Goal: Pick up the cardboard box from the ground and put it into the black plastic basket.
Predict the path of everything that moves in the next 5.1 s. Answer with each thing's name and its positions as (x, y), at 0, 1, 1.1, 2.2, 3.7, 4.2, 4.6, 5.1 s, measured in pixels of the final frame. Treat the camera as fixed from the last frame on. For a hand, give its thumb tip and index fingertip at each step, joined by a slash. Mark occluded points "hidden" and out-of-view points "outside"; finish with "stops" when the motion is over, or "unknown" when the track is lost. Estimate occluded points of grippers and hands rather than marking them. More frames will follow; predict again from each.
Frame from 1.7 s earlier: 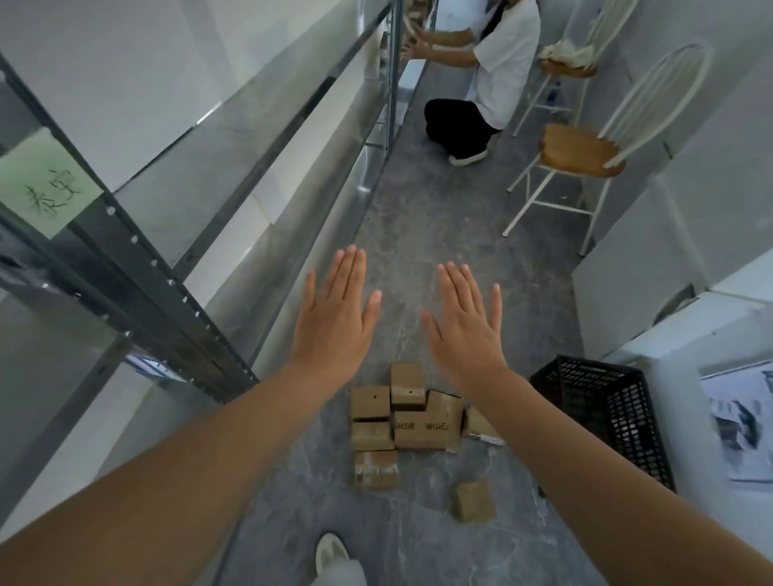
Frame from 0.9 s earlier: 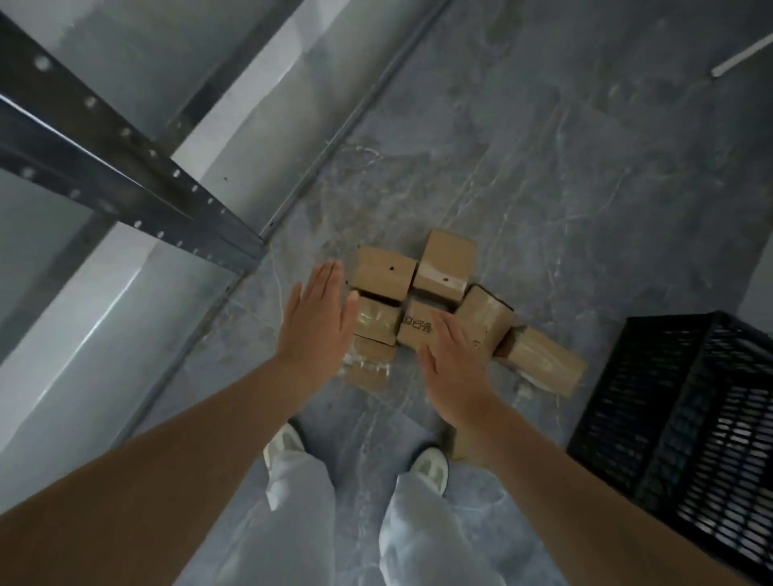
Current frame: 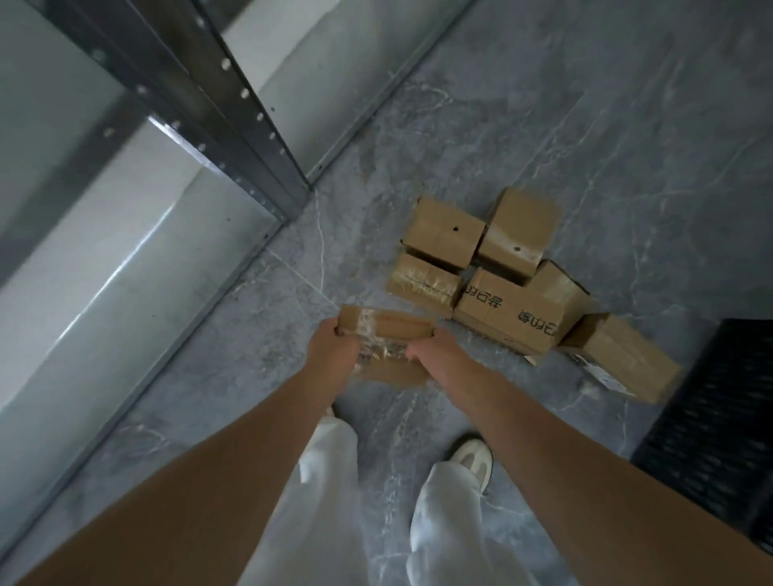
small taped cardboard box with red print: (386, 344) hidden hidden hidden hidden outside outside outside

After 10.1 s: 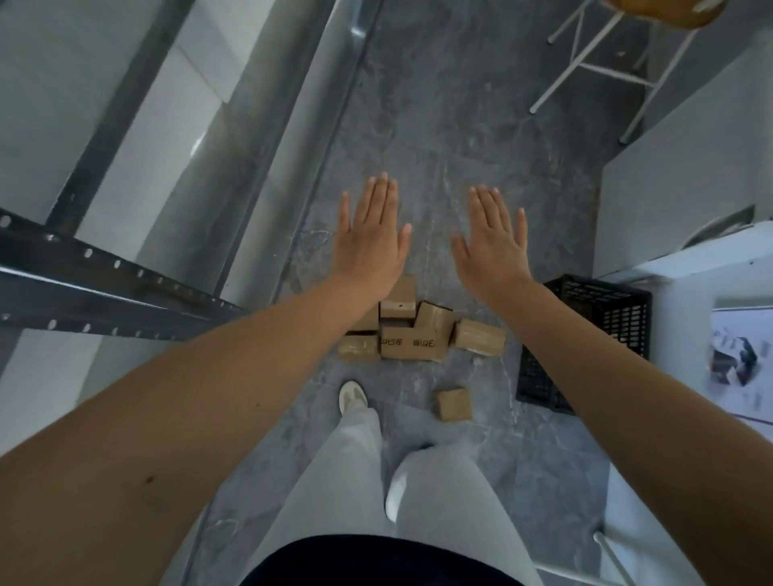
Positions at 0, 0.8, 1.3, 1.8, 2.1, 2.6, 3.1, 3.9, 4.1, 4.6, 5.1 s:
long cardboard box with black characters: (409, 343) (413, 343) (411, 336) (398, 137) outside hidden hidden hidden hidden hidden hidden
left hand: (406, 222)/(389, 178) (386, 328)/(387, 336) (391, 340)/(393, 337) (354, 161)/(356, 143) outside unknown
right hand: (458, 230)/(477, 188) (447, 333)/(451, 326) (436, 329)/(435, 332) (498, 110)/(483, 102) outside unknown

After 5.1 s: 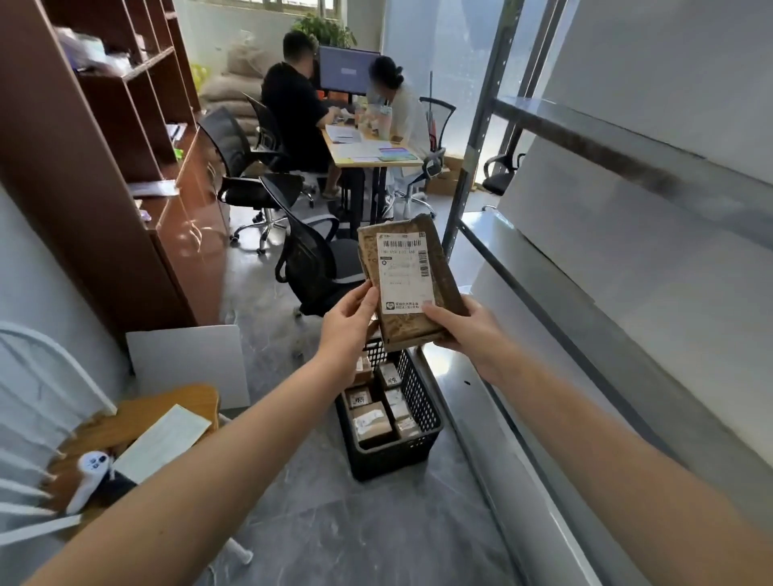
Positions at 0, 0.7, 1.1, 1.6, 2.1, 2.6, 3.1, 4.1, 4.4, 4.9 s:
long cardboard box with black characters: (409, 282) (411, 269) (413, 269) (395, 302) (395, 364) (389, 363) (386, 363) hidden hidden hidden
left hand: (376, 290)/(377, 285) (395, 273)/(392, 272) (396, 270)/(396, 268) (379, 299)/(378, 299) (383, 370)/(381, 366) (386, 369)/(377, 365) (386, 379)/(386, 375) (434, 154)/(426, 132) (553, 8)/outside outside
right hand: (422, 311)/(432, 301) (430, 268)/(429, 270) (430, 273)/(427, 276) (407, 303)/(411, 308) (402, 362)/(408, 363) (398, 371)/(404, 368) (397, 374)/(407, 363) (452, 153)/(466, 127) outside unknown

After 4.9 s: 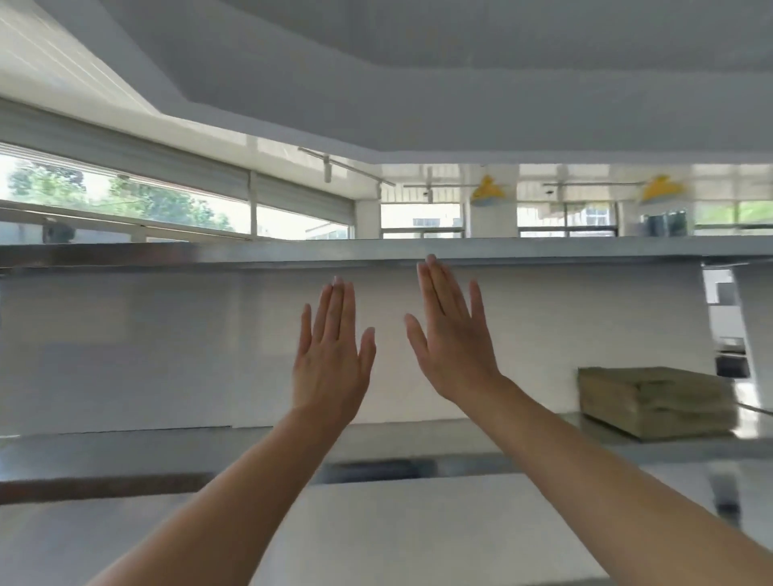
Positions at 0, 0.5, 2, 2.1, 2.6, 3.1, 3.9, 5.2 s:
left hand: (369, 328)/(344, 284) (702, 427)/(667, 375) outside outside outside outside outside outside
right hand: (409, 314)/(426, 265) (758, 417)/outside outside outside outside outside outside outside

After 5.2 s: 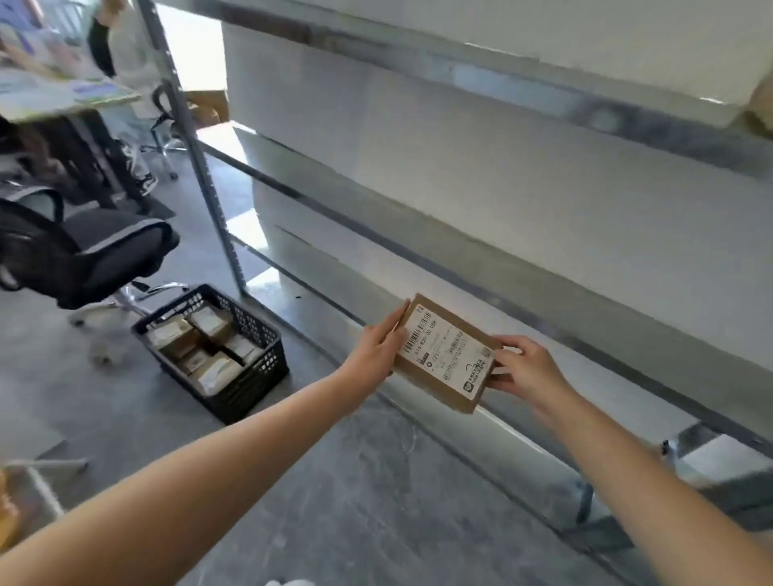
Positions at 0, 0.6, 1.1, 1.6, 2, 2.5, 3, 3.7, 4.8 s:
small cardboard box with large white label: (444, 352) (199, 312) (192, 284) (190, 291) (186, 312) (194, 349) (186, 346) hidden hidden
left hand: (403, 326)/(409, 303) (147, 309)/(149, 285) (155, 284)/(154, 289) (166, 301)/(167, 302) (160, 321)/(167, 330) (184, 357)/(180, 366) (199, 344)/(199, 344) (147, 220)/(144, 217) (460, 192)/(490, 141)
right hand: (495, 356)/(488, 345) (234, 303)/(240, 294) (223, 265)/(213, 268) (210, 280)/(204, 269) (202, 301)/(200, 296) (209, 342)/(208, 336) (200, 343)/(205, 340) (169, 211)/(177, 208) (503, 195)/(573, 160)

